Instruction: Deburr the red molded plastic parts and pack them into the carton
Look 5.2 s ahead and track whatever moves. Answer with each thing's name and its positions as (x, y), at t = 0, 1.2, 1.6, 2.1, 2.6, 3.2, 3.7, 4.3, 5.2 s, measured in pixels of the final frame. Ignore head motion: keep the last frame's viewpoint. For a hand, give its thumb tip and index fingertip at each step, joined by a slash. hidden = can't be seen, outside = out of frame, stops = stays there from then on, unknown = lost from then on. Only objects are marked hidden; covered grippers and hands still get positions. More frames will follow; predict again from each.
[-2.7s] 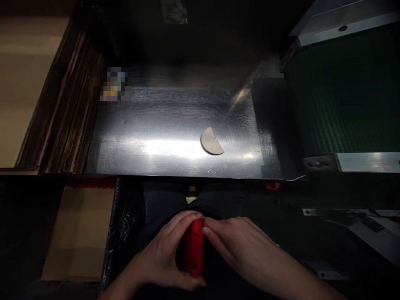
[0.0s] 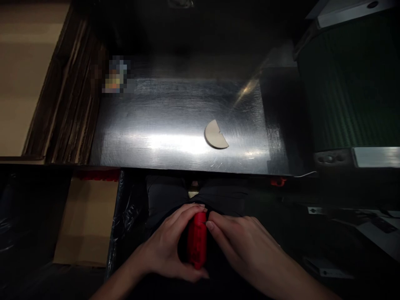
right hand: (209, 222)/(214, 241) (210, 225)/(210, 240) (211, 226)/(215, 245) (212, 224)/(214, 240) (211, 225)/(216, 242) (213, 227)/(218, 245) (211, 204)/(219, 221) (211, 218)/(216, 235) (210, 220)/(213, 233)

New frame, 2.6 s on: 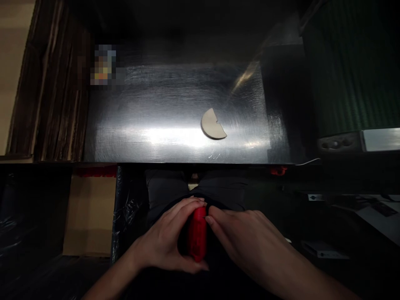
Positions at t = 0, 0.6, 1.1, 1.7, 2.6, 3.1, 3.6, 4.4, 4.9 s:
red molded plastic part: (198, 234) (199, 233) (197, 230) (198, 230) (198, 228) (198, 228) (199, 228) (187, 203) (181, 204)
slim white deburring knife: hidden hidden (225, 201) hidden hidden hidden (254, 150) (261, 133) (261, 133)
left hand: (205, 273)/(204, 203) (206, 273)/(204, 203) (204, 269)/(201, 199) (205, 271)/(201, 200) (206, 271)/(202, 198) (206, 269)/(201, 198) (209, 269)/(205, 199) (197, 228)/(187, 181) (187, 238)/(175, 182)
right hand: (209, 217)/(214, 233) (210, 219)/(216, 236) (207, 196)/(216, 212) (208, 210)/(214, 227) (207, 212)/(211, 225) (205, 202)/(220, 220) (250, 152)/(240, 146) (252, 187)/(252, 199) (220, 130)/(221, 129)

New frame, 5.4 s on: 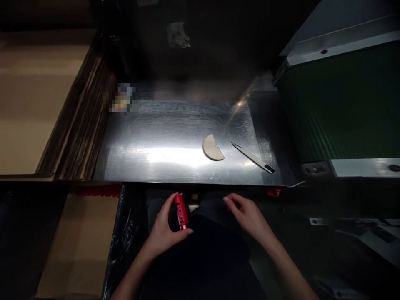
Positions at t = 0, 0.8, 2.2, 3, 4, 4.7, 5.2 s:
red molded plastic part: (181, 212) (163, 205) (158, 191) (155, 206) (177, 205) (176, 206) (173, 210)
beige half-round pad: (212, 149) (207, 145) (182, 190) (196, 127) stops
red-handled long-nozzle lighter: (274, 193) (274, 193) (274, 193) (274, 193) (285, 206) (230, 230) (229, 225)
left hand: (188, 228)/(176, 193) (162, 227)/(153, 189) (172, 200)/(148, 184) (143, 221)/(148, 187) (177, 211)/(172, 194) (184, 216)/(172, 194) (180, 225)/(171, 196)
right hand: (227, 194)/(230, 206) (204, 153)/(210, 154) (180, 199)/(179, 200) (197, 138)/(201, 130) (277, 202)/(278, 193) (230, 236)/(225, 232) (233, 237)/(228, 219)

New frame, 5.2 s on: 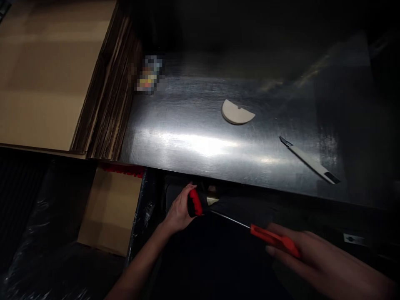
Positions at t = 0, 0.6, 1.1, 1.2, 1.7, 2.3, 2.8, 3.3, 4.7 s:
red molded plastic part: (196, 203) (194, 192) (250, 237) (257, 243) (252, 239) (225, 229) (181, 198) (153, 197) (119, 203)
red-handled long-nozzle lighter: (269, 237) (273, 241) (348, 217) (335, 210) (324, 205) (324, 205) (324, 205) (324, 205) hidden
left hand: (203, 220)/(194, 188) (187, 183)/(196, 187) (257, 283)/(254, 202) (264, 292)/(263, 205) (261, 280)/(257, 200) (220, 279)/(213, 192) (171, 215)/(176, 198) (148, 215)/(151, 197) (115, 201)/(117, 201)
right hand: (270, 248)/(261, 226) (270, 244)/(264, 238) (327, 201)/(329, 203) (319, 192)/(319, 194) (287, 197)/(286, 198) (244, 224)/(219, 222) (187, 199)/(185, 207) (154, 200)/(159, 206) (176, 160)/(182, 160)

